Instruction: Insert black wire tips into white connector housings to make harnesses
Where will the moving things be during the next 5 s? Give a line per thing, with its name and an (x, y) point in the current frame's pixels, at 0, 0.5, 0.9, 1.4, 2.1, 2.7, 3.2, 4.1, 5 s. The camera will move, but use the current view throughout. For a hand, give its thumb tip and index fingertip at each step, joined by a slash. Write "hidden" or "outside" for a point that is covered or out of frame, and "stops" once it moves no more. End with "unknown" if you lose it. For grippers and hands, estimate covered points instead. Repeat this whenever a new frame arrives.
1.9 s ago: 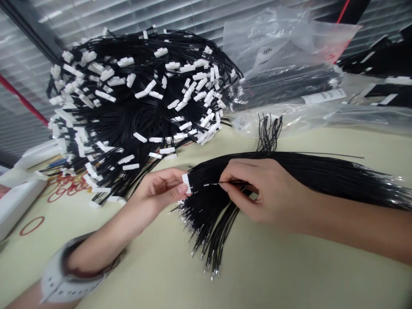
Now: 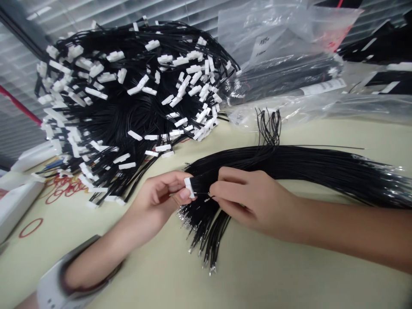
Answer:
black wire harness with wide white connector: (190, 188) (190, 185) (184, 180) (188, 185) (191, 190) (193, 193) (195, 196) (191, 186) (200, 191)
single black wire with metal tip: hidden hidden hidden (207, 189) (209, 192) (209, 195) (208, 200) (210, 190) (210, 194)
left hand: (196, 190)/(200, 187) (194, 186)/(200, 179) (188, 183)/(193, 177) (193, 187)/(198, 182) (193, 194)/(199, 186) (196, 195)/(200, 190) (199, 199)/(203, 191) (195, 188)/(200, 185) (204, 196)/(208, 193)
right hand: (221, 196)/(214, 200) (215, 198)/(210, 192) (223, 173)/(208, 158) (216, 189)/(214, 190) (218, 192)/(214, 193) (221, 194)/(216, 199) (218, 196)/(214, 203) (221, 188)/(215, 192) (222, 191)/(218, 197)

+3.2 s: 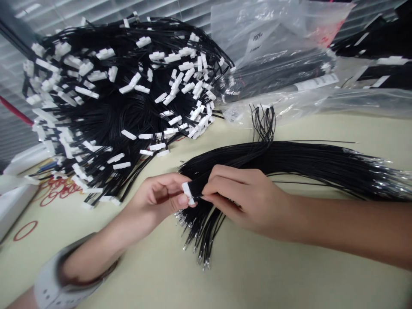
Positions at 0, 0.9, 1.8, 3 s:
black wire harness with wide white connector: (189, 194) (185, 184) (193, 189) (177, 171)
single black wire with metal tip: (201, 197) (203, 188) (203, 192) hidden
left hand: (192, 196)/(196, 188) (188, 186)/(193, 182) (197, 194)/(201, 191) (177, 170)/(183, 170)
right hand: (210, 193)/(208, 200) (214, 185)/(208, 189) (215, 188)/(212, 194) (211, 183)/(199, 168)

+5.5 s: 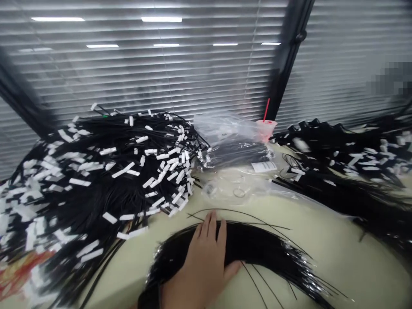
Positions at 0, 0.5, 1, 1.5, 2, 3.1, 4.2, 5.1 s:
thin black wire harness with small white connectors: hidden hidden hidden (149, 135) (122, 104) (149, 246) (156, 268) (159, 259)
left hand: (239, 260)/(225, 219) (232, 265)/(222, 222) unknown

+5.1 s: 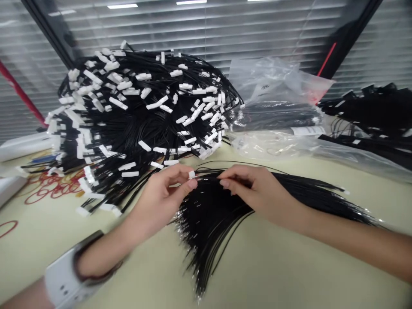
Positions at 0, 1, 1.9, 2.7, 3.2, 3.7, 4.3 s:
thin black wire harness with small white connectors: (192, 175) (184, 173) (191, 181) (191, 184) (192, 185) (192, 186) (196, 191)
left hand: (198, 184)/(197, 179) (191, 177)/(190, 176) (197, 185)/(200, 182) (197, 185)/(201, 184) (197, 187)/(200, 185) (197, 186)/(200, 186) (198, 194)/(203, 188)
right hand: (223, 183)/(219, 186) (216, 177)/(212, 183) (220, 186)/(222, 191) (220, 188)/(220, 193) (219, 187)/(220, 192) (219, 190)/(219, 193) (219, 192)/(219, 195)

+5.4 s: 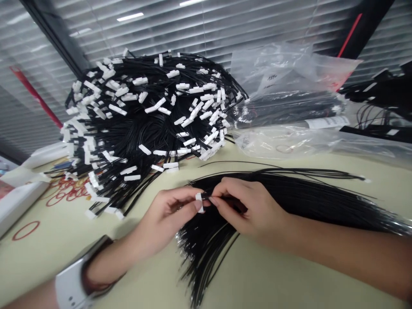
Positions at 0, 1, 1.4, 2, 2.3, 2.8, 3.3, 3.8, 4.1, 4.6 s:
left hand: (205, 203)/(209, 207) (204, 203)/(211, 204) (205, 203)/(214, 202) (202, 200)/(208, 203) (203, 199)/(207, 202) (204, 200)/(209, 198) (203, 200)/(208, 204) (202, 200)/(206, 203) (203, 200)/(208, 204) (204, 201)/(209, 205)

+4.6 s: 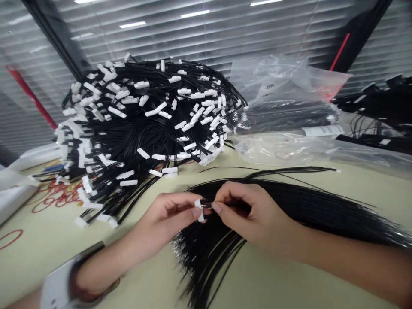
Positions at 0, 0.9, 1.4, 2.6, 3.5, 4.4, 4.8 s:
thin black wire harness with small white connectors: (200, 209) (204, 211) (205, 215) (194, 200) (192, 199) (192, 201) (194, 203)
left hand: (205, 208)/(210, 212) (206, 215)/(216, 212) (209, 219)/(219, 217) (197, 201)/(202, 196) (196, 199)/(201, 198) (197, 202)/(203, 204) (198, 203)/(203, 209)
right hand: (216, 207)/(218, 214) (218, 212)/(219, 218) (218, 215)/(220, 218) (227, 233)/(212, 234) (214, 205)/(215, 212) (218, 203)/(220, 211) (219, 205)/(221, 214)

